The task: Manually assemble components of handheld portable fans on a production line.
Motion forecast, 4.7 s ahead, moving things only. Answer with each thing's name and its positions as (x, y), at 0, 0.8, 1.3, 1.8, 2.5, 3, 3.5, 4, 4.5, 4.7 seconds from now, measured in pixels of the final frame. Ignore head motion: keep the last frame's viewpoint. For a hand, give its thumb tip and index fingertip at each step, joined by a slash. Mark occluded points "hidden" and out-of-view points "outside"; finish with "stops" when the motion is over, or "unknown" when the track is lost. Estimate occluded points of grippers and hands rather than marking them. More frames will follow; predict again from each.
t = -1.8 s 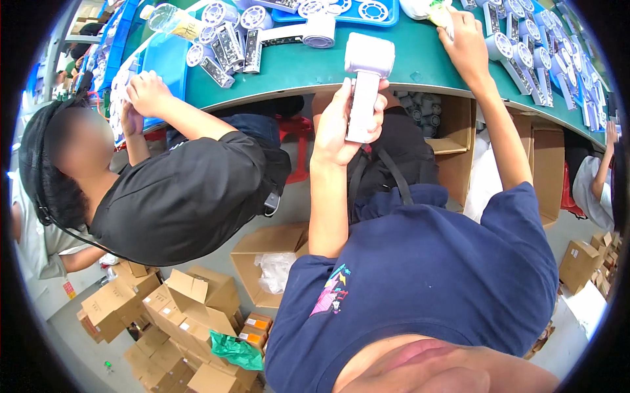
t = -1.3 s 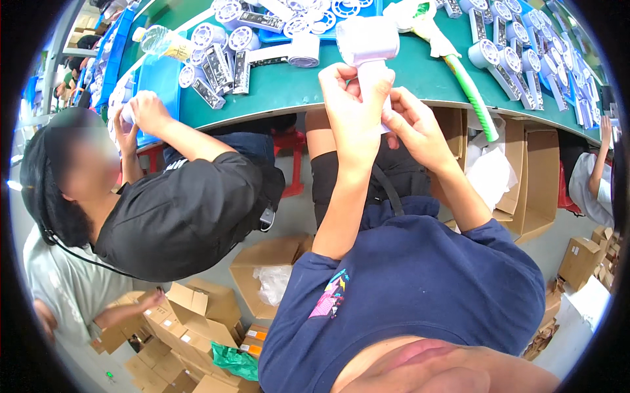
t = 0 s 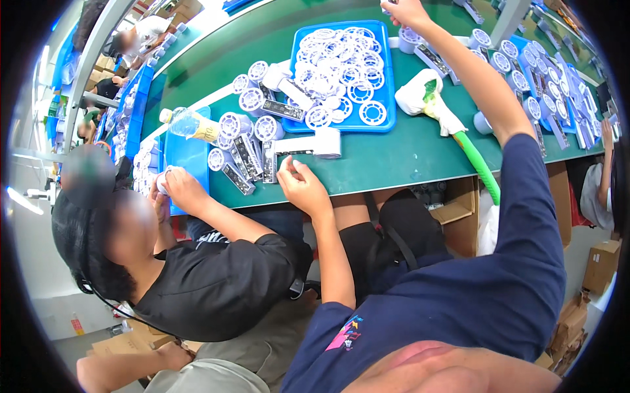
lavender handheld fan body with exposed circuit board: (420, 50) (420, 50) (406, 40) (388, 75) (360, 219) (376, 224) (377, 222) (367, 222) (373, 216) (371, 219)
small round white center cap: hidden hidden hidden hidden hidden hidden hidden (372, 172) (373, 195) (371, 196)
left hand: (296, 163)/(290, 157) (298, 165)/(292, 161) (298, 163)/(294, 159) (306, 172)/(311, 168) (358, 213)/(373, 210) (378, 219)/(388, 219) (377, 218)/(390, 217) (355, 219)/(374, 208) (378, 212)/(385, 208) (375, 213)/(385, 211)
right hand: (379, 4)/(390, 12) outside (399, 47)/(408, 24) (388, 73)/(384, 33) (342, 112)/(330, 103) (341, 91)/(339, 81) (356, 92)/(348, 81) (379, 185)/(377, 170) (383, 205)/(383, 191) (382, 206)/(380, 193)

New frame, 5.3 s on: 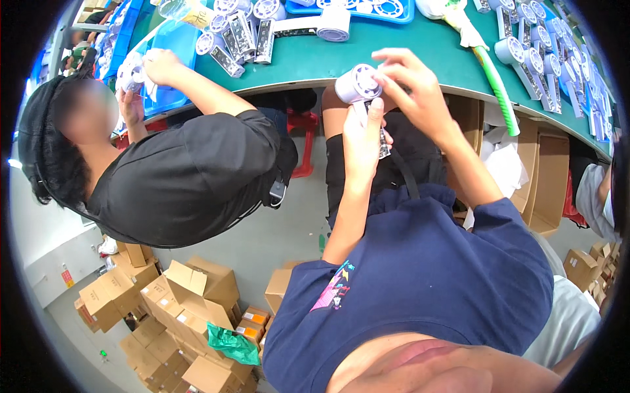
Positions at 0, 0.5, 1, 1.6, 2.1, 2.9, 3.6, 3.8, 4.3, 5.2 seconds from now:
lavender handheld fan body with exposed circuit board: (368, 106) (364, 114) (370, 110) (402, 91) (406, 88) (410, 91) (407, 89) (412, 89) (410, 89) (415, 84)
cloth-wrapped mallet with green handle: (471, 37) (471, 37) (471, 37) (471, 37) (471, 37) (471, 37) (471, 37) (473, 38) (480, 60) (486, 116)
small round white center cap: (367, 81) (364, 89) (367, 88) (400, 67) (403, 64) (409, 67) (408, 64) (412, 65) (412, 66) (418, 62)
white slotted ring cover: hidden hidden (424, 37) (430, 53) (431, 51) (410, 66) (408, 64) (412, 65) (412, 66) (418, 62)
left hand: (375, 99)/(380, 110) (371, 108)/(377, 117) (370, 106)/(380, 113) (393, 82)/(412, 96) (380, 76)/(418, 91) (385, 79)/(419, 91) (380, 73)/(420, 93) (395, 76)/(420, 92) (404, 80)/(418, 96) (412, 74)/(420, 99)
right hand: (380, 82)/(380, 74) (376, 3)/outside (437, 43)/(431, 46) (432, 69)/(439, 42) (424, 65)/(440, 38) (406, 80)/(418, 49) (425, 49)/(439, 25) (448, 24)/(460, 14) (462, 43)/(461, 43) (468, 111)/(466, 103)

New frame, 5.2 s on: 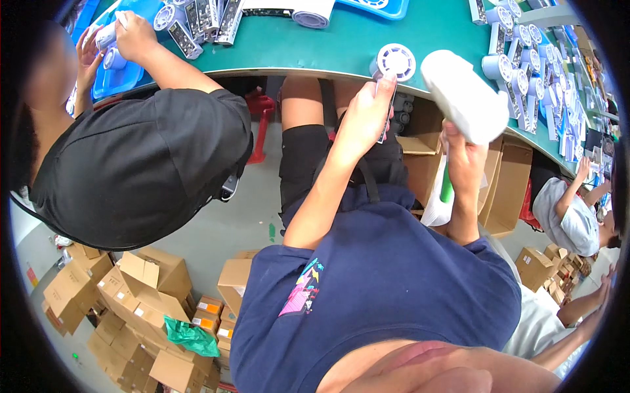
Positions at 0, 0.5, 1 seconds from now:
cloth-wrapped mallet with green handle: (461, 128) (458, 97) (450, 98)
left hand: (388, 74)/(391, 100) (395, 74)/(387, 96) (401, 89)/(382, 102)
right hand: (445, 121)/(443, 111) (448, 87)/(446, 86) (451, 80)/(440, 95)

